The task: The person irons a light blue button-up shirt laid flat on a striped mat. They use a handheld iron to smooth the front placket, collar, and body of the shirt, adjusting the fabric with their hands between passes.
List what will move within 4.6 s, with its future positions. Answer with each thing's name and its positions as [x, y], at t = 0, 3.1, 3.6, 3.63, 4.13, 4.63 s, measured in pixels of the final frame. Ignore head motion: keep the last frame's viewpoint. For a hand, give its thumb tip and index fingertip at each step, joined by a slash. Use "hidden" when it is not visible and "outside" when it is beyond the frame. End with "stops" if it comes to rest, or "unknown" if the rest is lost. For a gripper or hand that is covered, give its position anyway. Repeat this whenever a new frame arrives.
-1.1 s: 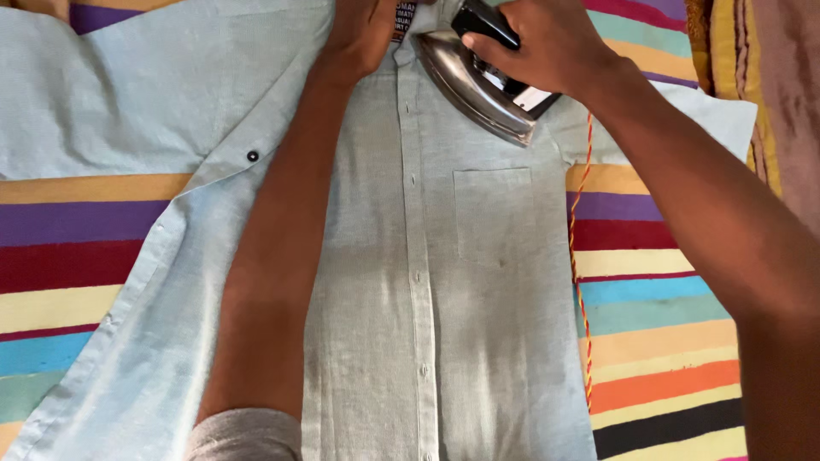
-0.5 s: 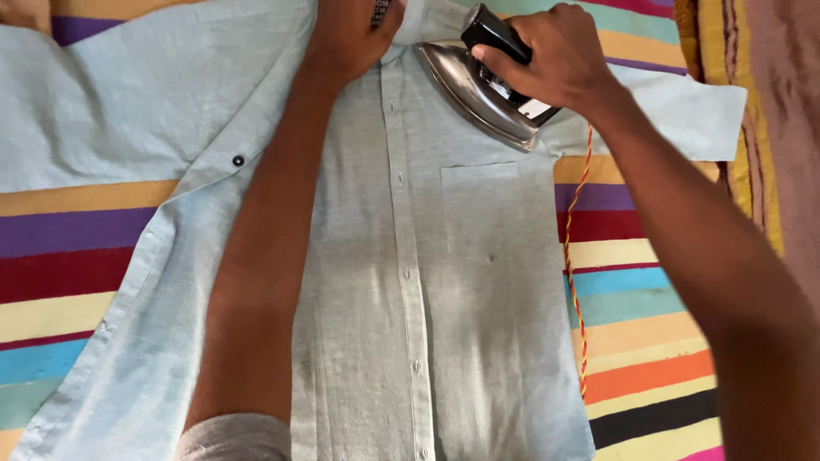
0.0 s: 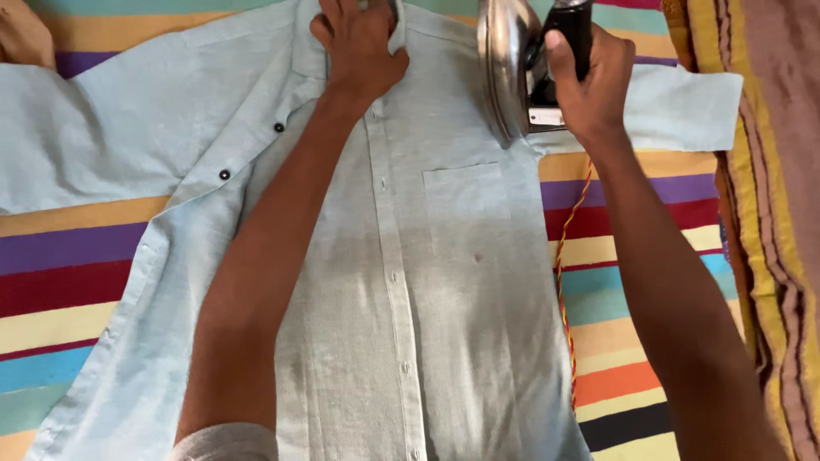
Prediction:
steel iron with black handle: [528, 70] hidden [511, 121] [514, 120] [525, 249] [500, 253]
left hand: [399, 57]/[386, 37] [414, 71]/[421, 47] [415, 62]/[422, 39] [415, 61]/[422, 38] [406, 62]/[409, 43] [393, 65]/[408, 50]

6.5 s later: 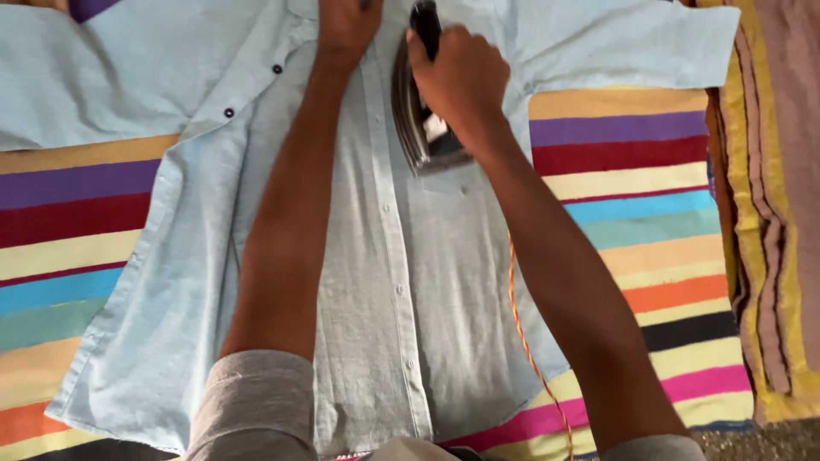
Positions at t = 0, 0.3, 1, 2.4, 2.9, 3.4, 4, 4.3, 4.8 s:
steel iron with black handle: [427, 100] [446, 147] [496, 118] [490, 81] [541, 238] [601, 430] outside [804, 287] [704, 333]
right hand: [411, 37]/[443, 63] [431, 93]/[464, 119] [490, 62]/[517, 94] [480, 21]/[512, 37] [532, 187]/[565, 217] [582, 390]/[607, 410] outside [800, 296]/[779, 292] [695, 367]/[702, 361]

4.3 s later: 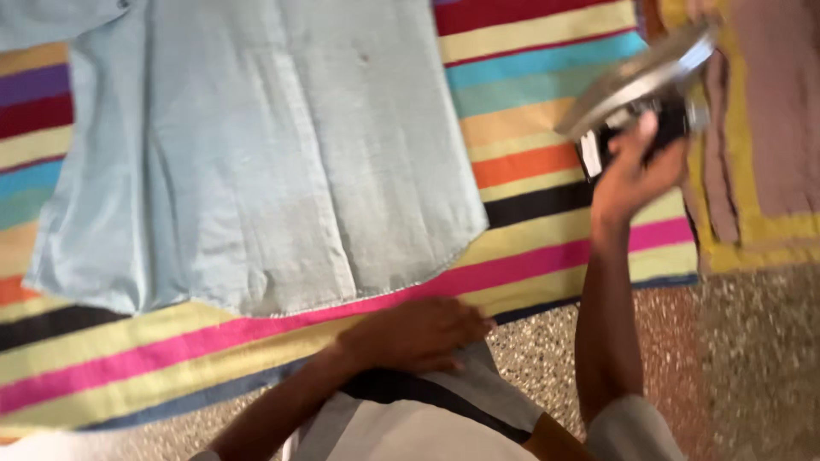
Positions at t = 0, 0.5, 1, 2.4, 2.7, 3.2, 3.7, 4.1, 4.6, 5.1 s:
steel iron with black handle: [637, 102] [582, 172] stops
light blue button-up shirt: [275, 70] [275, 70] [275, 70] [267, 81] [291, 80] [303, 82] [320, 87] [303, 94] [310, 110] [305, 108]
left hand: [462, 359]/[487, 317] [267, 272]/[268, 259] [7, 325]/outside [106, 329]/[69, 324] [170, 318]/[146, 317] [251, 301]/[242, 289] [157, 134]/[164, 127] outside outside outside
right hand: [648, 120]/[643, 128] [578, 218]/[591, 216] [294, 172]/[296, 168] outside outside outside outside outside outside outside

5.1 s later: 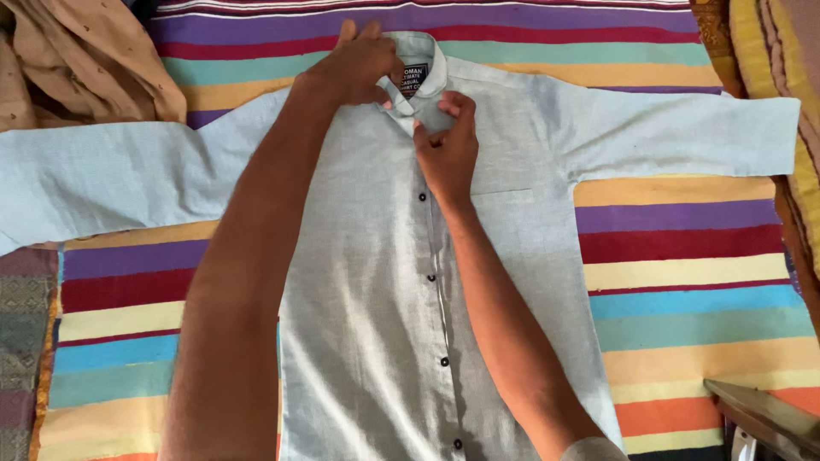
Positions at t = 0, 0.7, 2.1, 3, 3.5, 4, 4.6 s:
light blue button-up shirt: [429, 280] [429, 276] [431, 282] [429, 288] [429, 287] [431, 282] [424, 304]
left hand: [387, 112]/[399, 91] [403, 101]/[423, 87] [390, 102]/[406, 88] [404, 116]/[420, 103] [411, 112]/[415, 97] [394, 108]/[407, 96] [401, 193]/[396, 155]
right hand: [418, 125]/[444, 95] [426, 122]/[436, 96] [413, 128]/[427, 115] [413, 139]/[425, 124] [406, 171]/[434, 133] [412, 233]/[445, 175] [424, 351]/[468, 284]

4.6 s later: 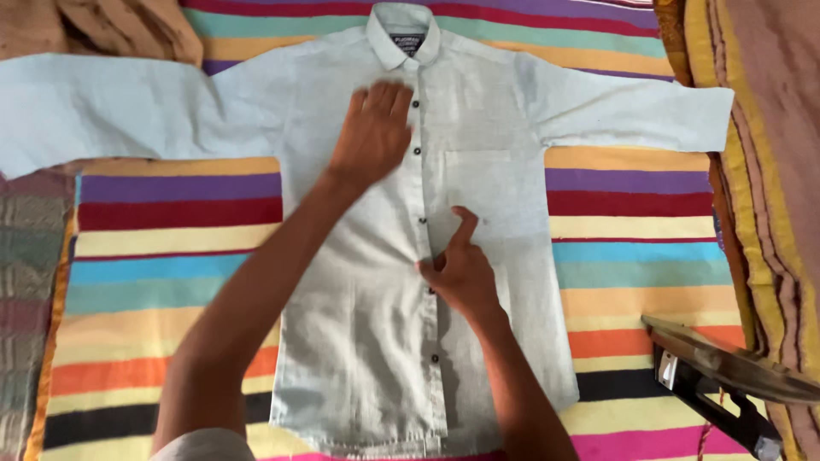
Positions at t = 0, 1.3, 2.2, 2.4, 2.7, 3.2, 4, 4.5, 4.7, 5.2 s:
light blue button-up shirt: [422, 225] [408, 263] [417, 252] [417, 252] [417, 252] [417, 252] [417, 252] [428, 238] stops
left hand: [408, 127]/[408, 91] [273, 441]/[265, 451] [281, 443]/[282, 397] [307, 414]/[288, 368] [328, 349]/[299, 304] [328, 249]/[290, 211] [318, 226]/[291, 187] [311, 226]/[293, 185] [312, 226]/[292, 184] [318, 219]/[300, 178]
right hand: [419, 265]/[460, 211] [439, 445]/[469, 372] [452, 439]/[480, 369] [452, 435]/[481, 370] [457, 421]/[483, 370] [459, 406]/[480, 361] [421, 198]/[436, 203] [425, 195]/[437, 198] [423, 167]/[439, 174] [407, 137]/[424, 121]

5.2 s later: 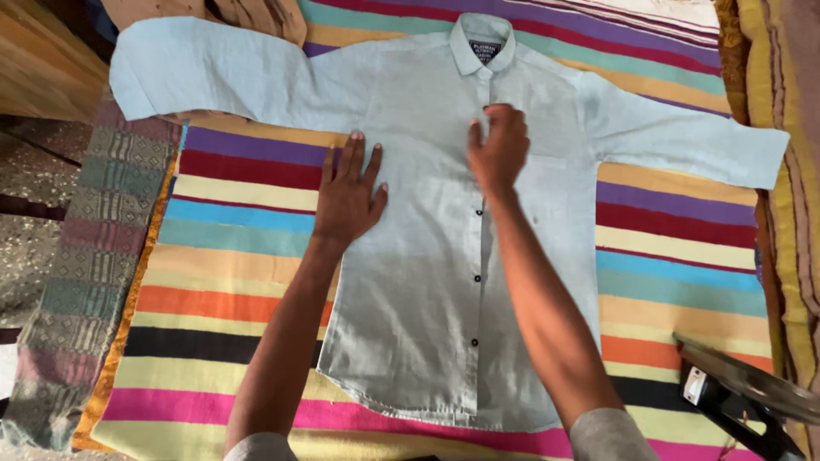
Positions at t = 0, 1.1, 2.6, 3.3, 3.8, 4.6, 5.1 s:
light blue button-up shirt: [475, 216] [475, 216] [475, 216] [475, 216] [465, 238] [468, 294] [470, 277]
left hand: [383, 183]/[375, 142] [382, 175]/[362, 132] [367, 203]/[351, 171] [341, 358]/[322, 322] [320, 381]/[308, 391] [326, 388]/[313, 405] [328, 395]/[323, 409]
right hand: [472, 123]/[489, 109] [355, 90]/[371, 55] [381, 349]/[384, 308] [377, 430]/[375, 379] [418, 429]/[421, 421] [546, 391]/[544, 386] [477, 434]/[479, 425]

